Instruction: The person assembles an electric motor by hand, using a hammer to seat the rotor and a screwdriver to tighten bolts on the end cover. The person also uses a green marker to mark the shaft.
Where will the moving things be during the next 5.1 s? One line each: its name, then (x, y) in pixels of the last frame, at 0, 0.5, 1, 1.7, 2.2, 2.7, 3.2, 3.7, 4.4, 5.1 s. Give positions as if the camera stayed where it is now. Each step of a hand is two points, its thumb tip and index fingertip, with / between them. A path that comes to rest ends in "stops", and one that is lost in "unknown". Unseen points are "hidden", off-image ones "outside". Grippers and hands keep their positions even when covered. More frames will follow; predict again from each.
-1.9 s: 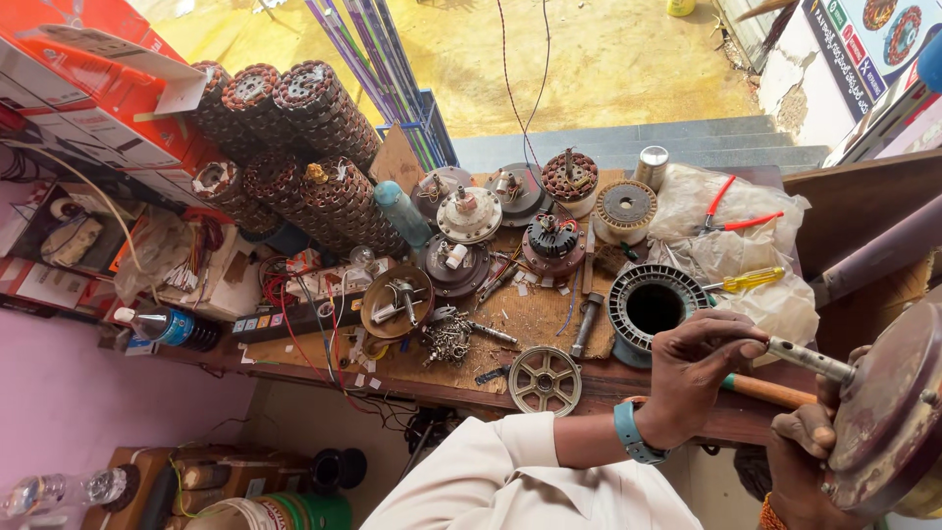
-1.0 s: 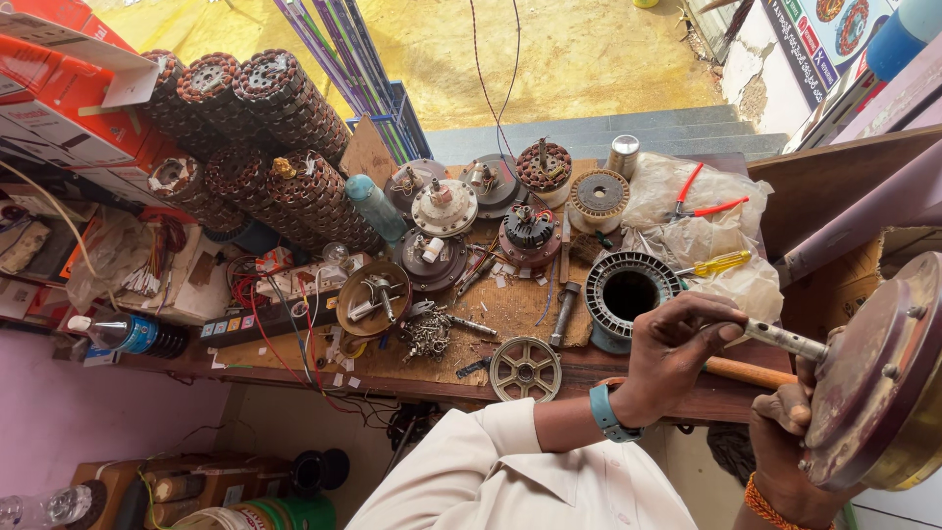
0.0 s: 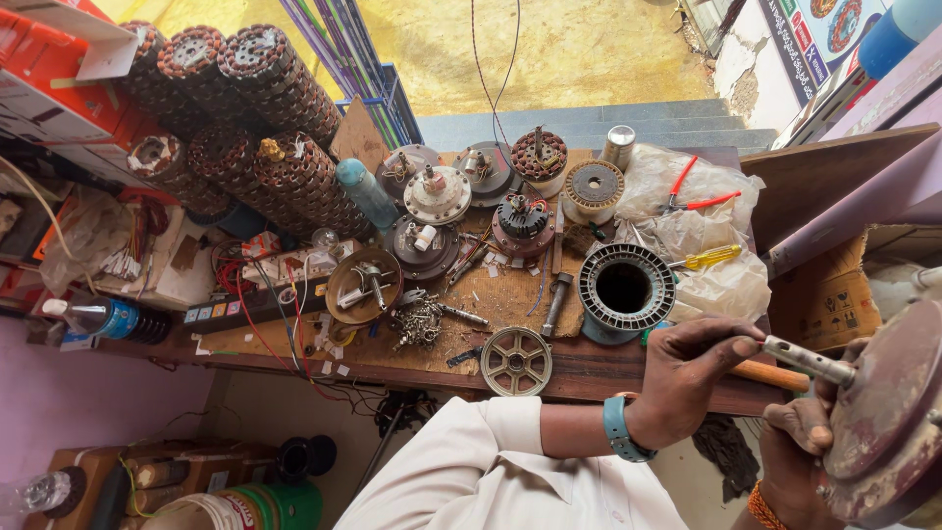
maroon fan motor with shaft and copper windings: (890, 412) (914, 423) (921, 401) (901, 380) (938, 369) (920, 372) (925, 378) (905, 383) (930, 414) (823, 410)
left hand: (749, 344)/(755, 338) (757, 351)/(782, 321) (764, 362)/(779, 353) (730, 348)/(772, 361) (774, 330)/(834, 330) (748, 348)/(776, 342) (752, 358)/(780, 351) (737, 358)/(751, 356) (737, 374)/(731, 381) (634, 407)/(693, 350)
right hand: (918, 420)/(853, 360) (935, 438)/(909, 374) (880, 406)/(836, 350) (897, 395)/(811, 346) (917, 381)/(862, 345) (890, 395)/(833, 345) (882, 381)/(837, 335) (872, 395)/(824, 343) (933, 436)/(872, 370) (907, 428)/(837, 357)

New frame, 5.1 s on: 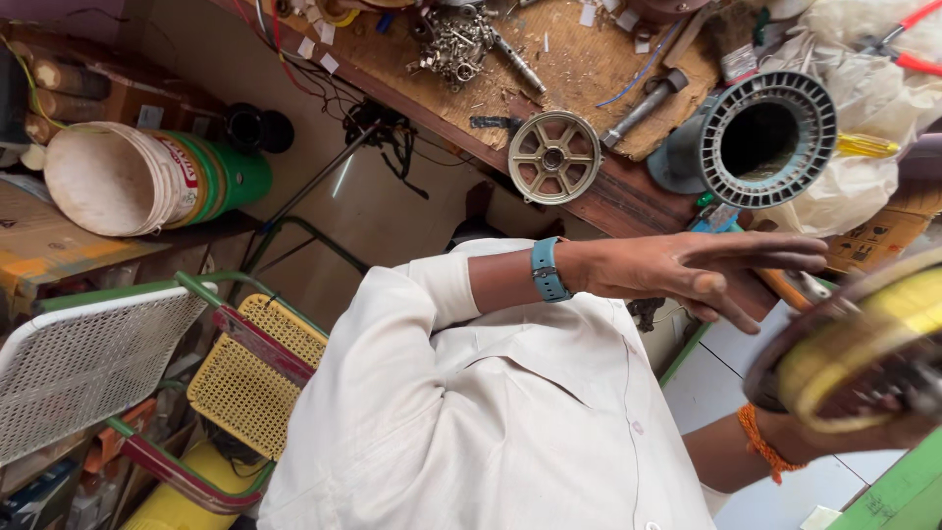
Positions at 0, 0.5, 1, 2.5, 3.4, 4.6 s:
maroon fan motor with shaft and copper windings: (861, 353) (445, 212) (465, 193) outside outside outside
blue-headed hammer with wooden handle: (748, 250) (748, 250) (744, 255) outside outside outside
left hand: (713, 289)/(802, 245) (387, 214)/(425, 181) (397, 189)/(438, 179) outside outside outside
right hand: (941, 416)/(929, 319) (594, 246)/(601, 201) (709, 237)/(733, 226) outside outside outside

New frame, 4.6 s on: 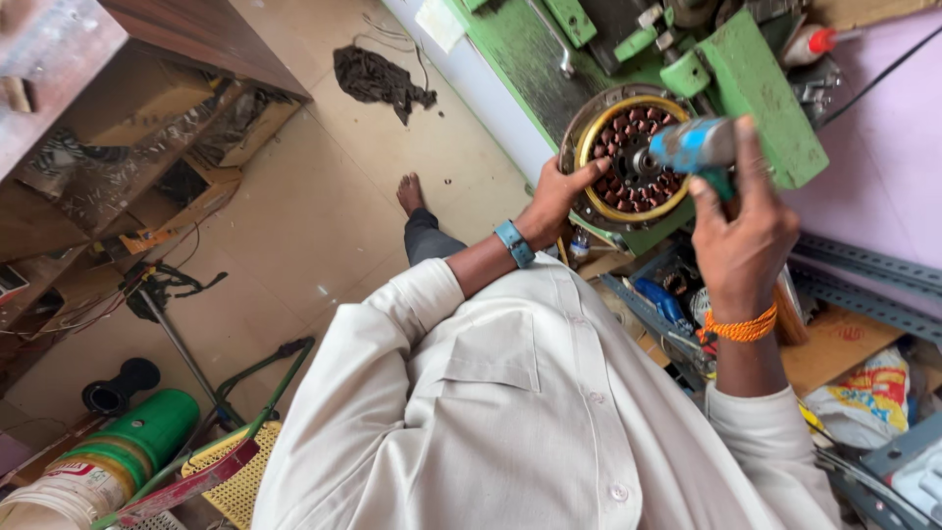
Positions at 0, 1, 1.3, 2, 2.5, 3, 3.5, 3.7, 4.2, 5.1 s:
maroon fan motor with shaft and copper windings: (636, 158) (637, 159) (640, 155) (631, 151) (625, 149) (618, 142) (388, 177) (215, 266) (118, 341) outside
blue-headed hammer with wooden handle: (702, 155) (764, 174) (746, 168) (691, 165) (688, 160) (681, 142) (590, 139) (360, 108) (54, 54) outside
left hand: (601, 165)/(601, 154) (600, 161)/(597, 153) (601, 160)/(600, 151) (599, 154)/(599, 148) (593, 140)/(593, 133) (589, 138)/(588, 131) (356, 198)/(365, 160) (217, 294)/(214, 250) (160, 369)/(147, 343) outside
right hand: (692, 184)/(751, 124) (726, 200)/(819, 167) (730, 191)/(819, 143) (672, 187)/(734, 132) (671, 182)/(728, 131) (665, 163)/(721, 109) (626, 119)/(623, 98) (386, 65)/(392, 53) (96, 48)/outside outside

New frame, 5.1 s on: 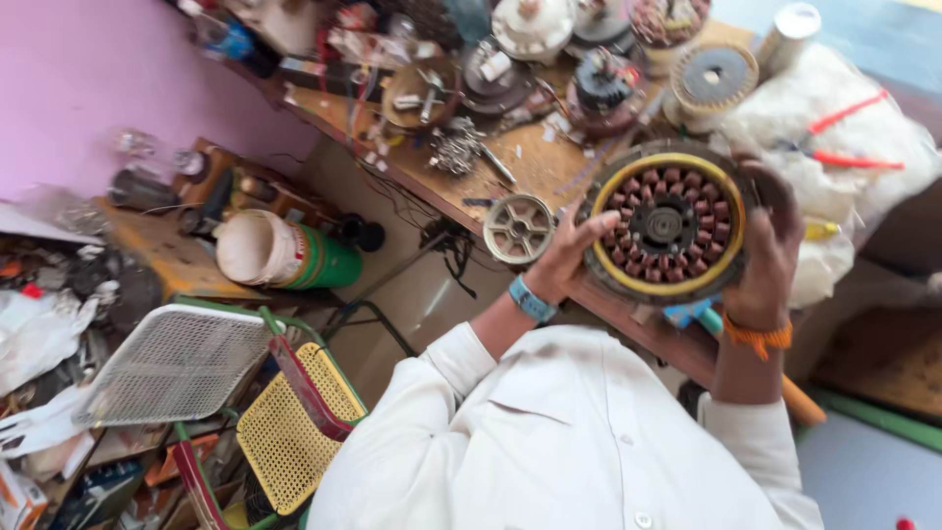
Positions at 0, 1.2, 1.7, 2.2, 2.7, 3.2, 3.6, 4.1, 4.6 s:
maroon fan motor with shaft and copper windings: (665, 224) (656, 198) (654, 201) (654, 201) (654, 201) (659, 192) (661, 205) (658, 203) (654, 225)
round spoked metal end cover: (520, 228) (520, 228) (526, 235) (533, 245) (541, 230) (688, 261) (678, 205) (674, 202) (661, 222)
left hand: (606, 242)/(612, 196) (614, 201)/(621, 170) (530, 209)/(550, 211) (510, 282)/(524, 271) (499, 207)/(511, 202) (629, 255)/(625, 250) (630, 232)/(629, 239) (619, 235)/(619, 236) (609, 222)/(605, 227)
right hand: (751, 223)/(749, 187) (719, 217)/(695, 172) (771, 308)/(759, 277) (728, 357)/(713, 327) (651, 296)/(657, 272) (747, 259)/(758, 255) (722, 171)/(742, 169) (714, 163)/(713, 158) (668, 248)/(721, 200)

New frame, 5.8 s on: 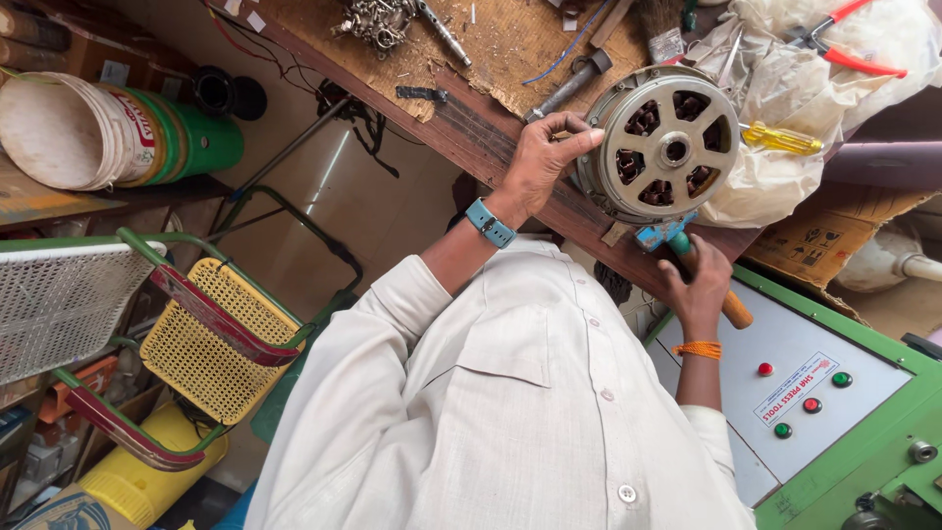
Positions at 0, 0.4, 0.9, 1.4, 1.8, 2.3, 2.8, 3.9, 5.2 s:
blue-headed hammer with wooden handle: (680, 250) (705, 267) (829, 200) (802, 268) (662, 247) (667, 240) (667, 240) (667, 240) (760, 200)
left hand: (594, 136)/(587, 135) (596, 135)/(586, 131) (593, 139)/(571, 98) (589, 142)/(600, 108) (578, 150)/(588, 110) (585, 154)/(591, 106) (585, 137)/(588, 121) (584, 135)/(586, 130) (596, 141)/(596, 140)
right hand: (665, 254)/(699, 227) (690, 272)/(712, 255) (795, 256)/outside (771, 285)/(870, 265) (659, 250)/(698, 227) (729, 146)/(741, 121) (696, 150)/(732, 125) (704, 145)/(737, 119) (753, 231)/(736, 239)

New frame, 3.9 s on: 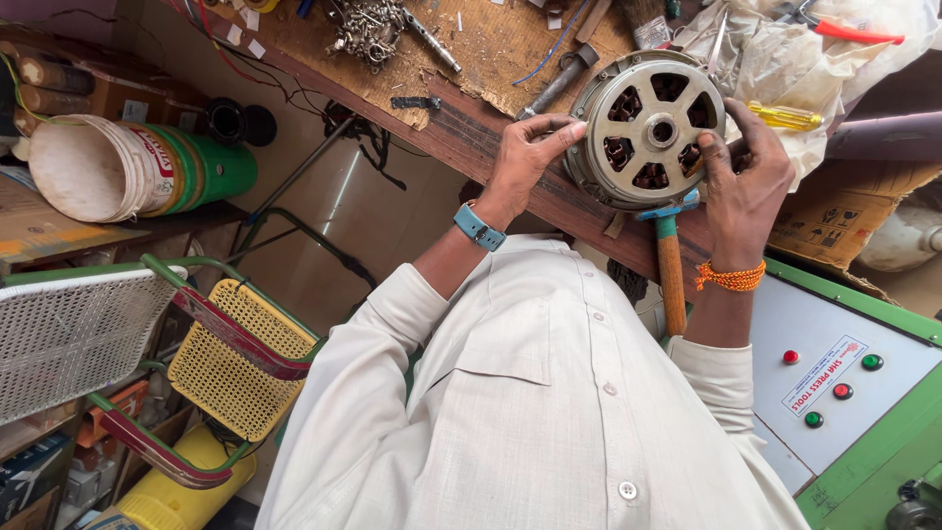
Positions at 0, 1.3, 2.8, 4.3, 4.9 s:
maroon fan motor with shaft and copper windings: (648, 131) (658, 133) (669, 134) (664, 135) (664, 141)
blue-headed hammer with wooden handle: (667, 230) (758, 182) (757, 125) (769, 148) (794, 163)
round spoked metal end cover: (659, 131) (670, 135) (686, 135) (678, 137) (678, 143)
left hand: (576, 132)/(578, 128) (589, 138)/(589, 137) (611, 138)/(608, 143) (606, 144)/(566, 74) (603, 153)/(562, 79)
right hand: (694, 131)/(727, 102) (748, 212)/(734, 223) (743, 148)/(751, 150) (758, 185)/(850, 130) (759, 201)/(850, 147)

